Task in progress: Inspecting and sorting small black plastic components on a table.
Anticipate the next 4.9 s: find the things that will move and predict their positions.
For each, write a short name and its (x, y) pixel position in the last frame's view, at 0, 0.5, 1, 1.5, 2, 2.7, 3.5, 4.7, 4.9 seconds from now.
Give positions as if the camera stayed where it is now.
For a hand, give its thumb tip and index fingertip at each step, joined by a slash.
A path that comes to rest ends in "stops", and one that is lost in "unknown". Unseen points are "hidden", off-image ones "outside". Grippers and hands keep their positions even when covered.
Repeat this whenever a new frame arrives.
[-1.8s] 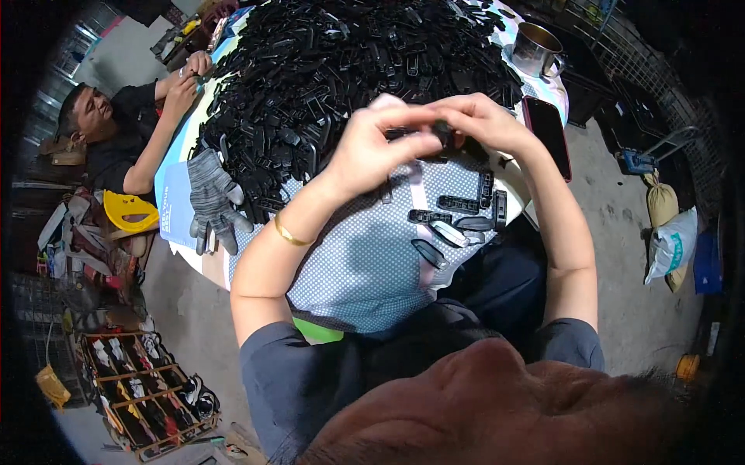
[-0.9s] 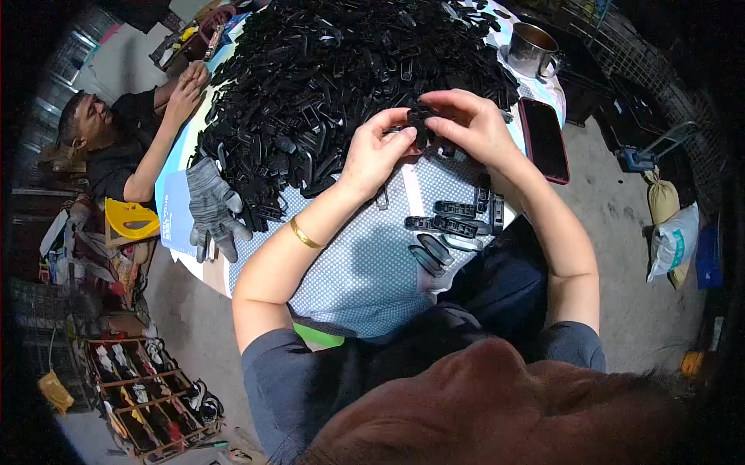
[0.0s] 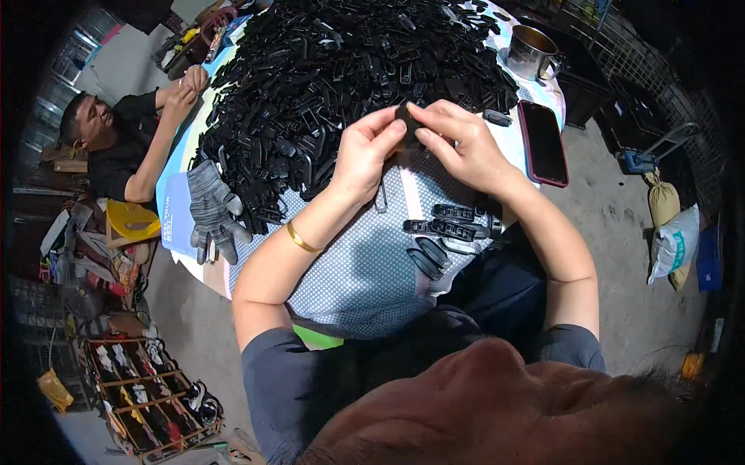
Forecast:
black plastic clip: (407, 123) (415, 121) (429, 224) stops
left hand: (401, 124)/(409, 110) (409, 125)/(420, 104) (448, 226)/(453, 210) (416, 176)/(422, 166) (409, 134)/(410, 123) (407, 135)/(415, 119) (407, 136)/(413, 126) (403, 136)/(414, 112) (426, 207)/(440, 183)
right hand: (423, 134)/(410, 111) (428, 130)/(418, 147) (427, 162)/(435, 149) (402, 126)/(400, 110) (426, 112)/(425, 98) (429, 130)/(420, 110) (430, 145)/(422, 127) (421, 138)/(404, 151) (403, 183)/(386, 175)

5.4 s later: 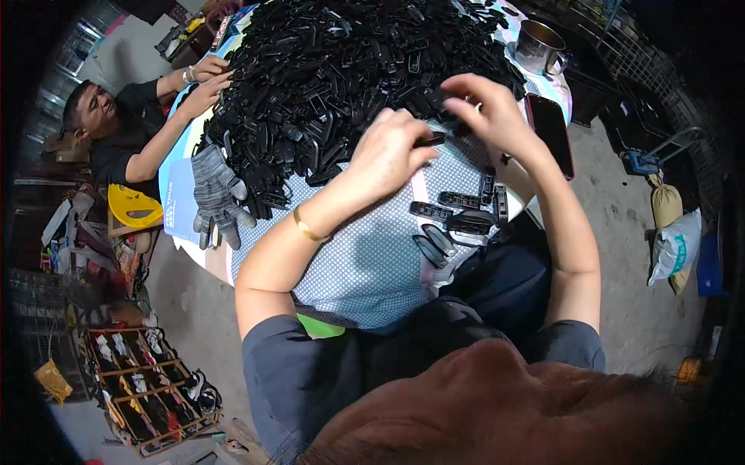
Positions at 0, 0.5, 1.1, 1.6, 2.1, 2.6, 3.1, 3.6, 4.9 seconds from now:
black plastic clip: (430, 141) (416, 113) (423, 110) (418, 120) (430, 119) (454, 208) stops
black plastic clip: hidden hidden hidden hidden hidden hidden hidden (393, 99) (414, 117)
left hand: (433, 163)/(428, 140) (421, 126)/(412, 107) (417, 120)/(419, 102) (417, 126)/(423, 111) (419, 126)/(430, 105) (449, 194)/(452, 177) (402, 108)/(397, 80) (397, 102)/(398, 85) (410, 111)/(414, 100)
right hand: (447, 109)/(442, 89) (433, 127)/(426, 107) (443, 122)/(432, 101) (435, 131)/(424, 111) (438, 132)/(422, 143) (467, 137)/(468, 121) (422, 117)/(408, 108) (425, 122)/(417, 106) (427, 133)/(414, 105)

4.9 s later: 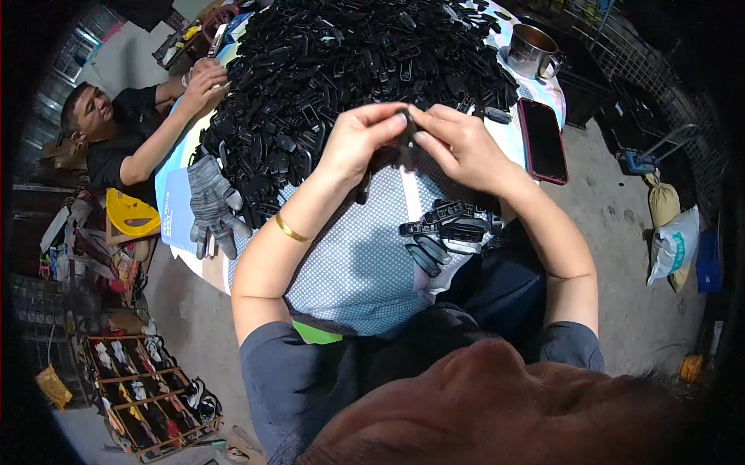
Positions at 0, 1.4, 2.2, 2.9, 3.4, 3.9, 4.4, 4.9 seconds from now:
black plastic clip: hidden (447, 142) (415, 114) (417, 99) (429, 129) (432, 206) stops
black plastic clip: hidden hidden hidden hidden hidden hidden (367, 130) (391, 122)
left hand: (402, 120)/(406, 108) (426, 113)/(433, 102) (408, 110)/(408, 94) (413, 100)/(411, 84) (423, 135)/(431, 114) (425, 165)/(422, 149) (361, 112)/(369, 106) (378, 126)/(383, 111)
right hand: (419, 141)/(406, 113) (455, 148)/(450, 132) (429, 118)/(421, 92) (432, 105)/(425, 87) (447, 119)/(445, 120) (457, 120)/(455, 104) (398, 134)/(398, 128) (401, 131)/(398, 106)

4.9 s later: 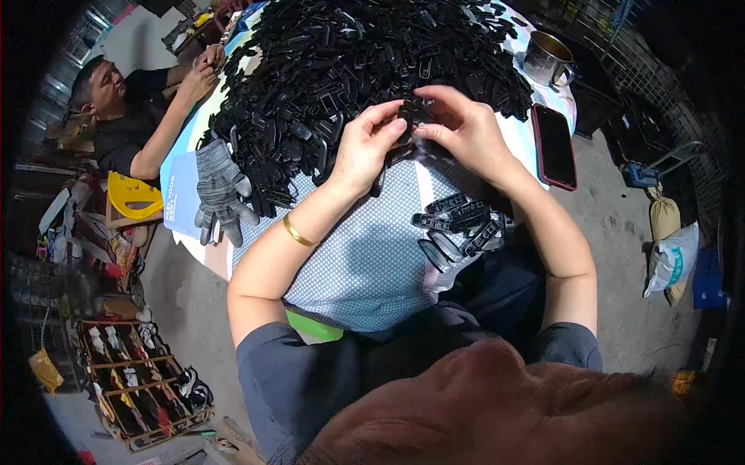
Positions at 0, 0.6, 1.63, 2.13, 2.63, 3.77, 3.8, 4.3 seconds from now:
black plastic clip: (410, 117) (409, 126) (423, 136) hidden hidden hidden hidden hidden
black plastic clip: hidden hidden hidden (399, 127) (392, 128) (404, 131) (405, 131) (413, 137)
left hand: (397, 121)/(402, 106) (400, 130)/(406, 115) (408, 134)/(419, 112) (401, 131)/(410, 127) (387, 120)/(394, 107) (402, 136)/(405, 121) (400, 136)/(403, 121) (399, 133)/(408, 110)
right hand: (420, 127)/(418, 102) (427, 132)/(413, 111) (434, 133)/(428, 155) (410, 134)/(407, 124) (423, 135)/(409, 104) (424, 143)/(410, 124) (424, 144)/(409, 125) (420, 138)/(407, 146)

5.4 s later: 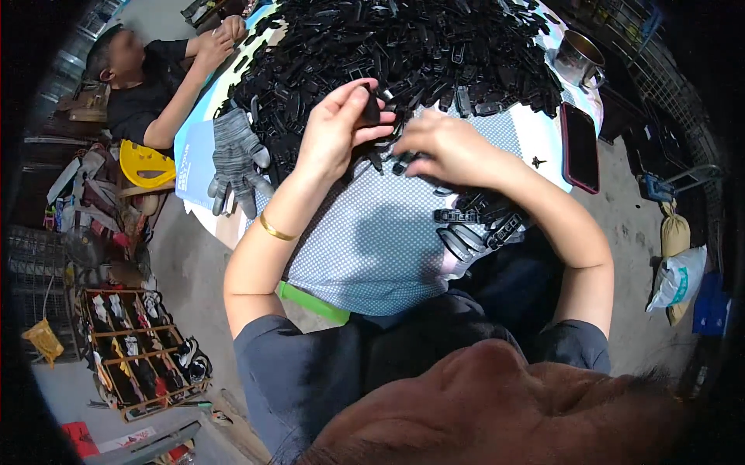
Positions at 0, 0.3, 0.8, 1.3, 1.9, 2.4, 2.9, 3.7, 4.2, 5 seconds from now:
black plastic clip: (369, 107) (404, 124) (437, 115) (435, 116) (428, 111) (442, 137) (533, 199) stops
oblong black plastic piece: (403, 163) (451, 180) stops
black plastic clip: hidden hidden hidden hidden hidden hidden hidden (434, 103) (444, 114) (443, 109)
left hand: (364, 91)/(378, 86) (401, 120)/(409, 106) (427, 120)/(431, 101) (427, 123)/(433, 104) (420, 110)/(427, 93) (375, 171)/(359, 139) (432, 145)/(421, 125) (436, 101)/(438, 86) (441, 115)/(446, 99) (439, 105)/(444, 91)
right hand: (411, 170)/(407, 151) (435, 128)/(431, 103) (450, 111)/(444, 107) (453, 124)/(443, 103) (443, 122)/(436, 94) (449, 152)/(450, 144) (478, 146)/(474, 131) (464, 120)/(465, 108) (482, 112)/(473, 91) (461, 121)/(448, 92)

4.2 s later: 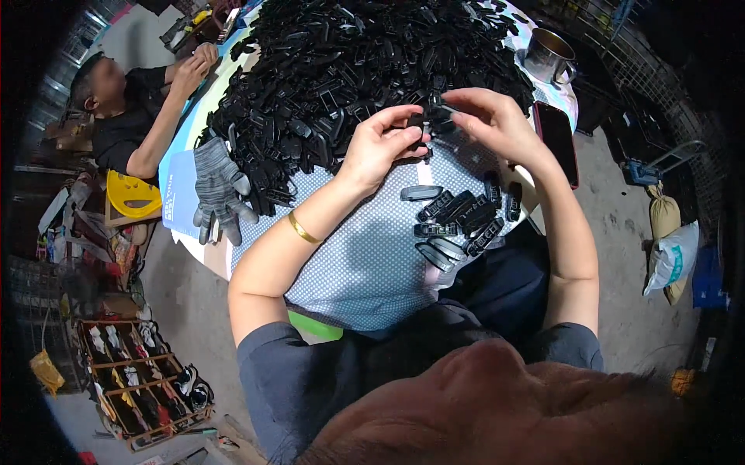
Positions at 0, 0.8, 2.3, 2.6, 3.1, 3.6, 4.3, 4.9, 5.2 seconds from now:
black plastic clip: hidden hidden hidden (434, 95) (430, 107) (432, 118) (438, 108) hidden hidden
black plastic clip: hidden hidden hidden hidden hidden hidden hidden (467, 132) (477, 109)
left hand: (414, 129)/(418, 112) (410, 119)/(415, 105) (432, 108)/(428, 98) (432, 110)/(421, 94) (428, 110)/(427, 94) (430, 124)/(430, 111) (431, 112)/(442, 91) (466, 128)/(448, 120) (446, 110)/(433, 99)
right hand: (454, 122)/(444, 101) (433, 134)/(417, 106) (480, 97)/(474, 90) (458, 88)/(443, 80) (452, 112)/(441, 84) (455, 127)/(438, 107) (447, 121)/(430, 133) (476, 141)/(470, 129) (486, 111)/(476, 98)

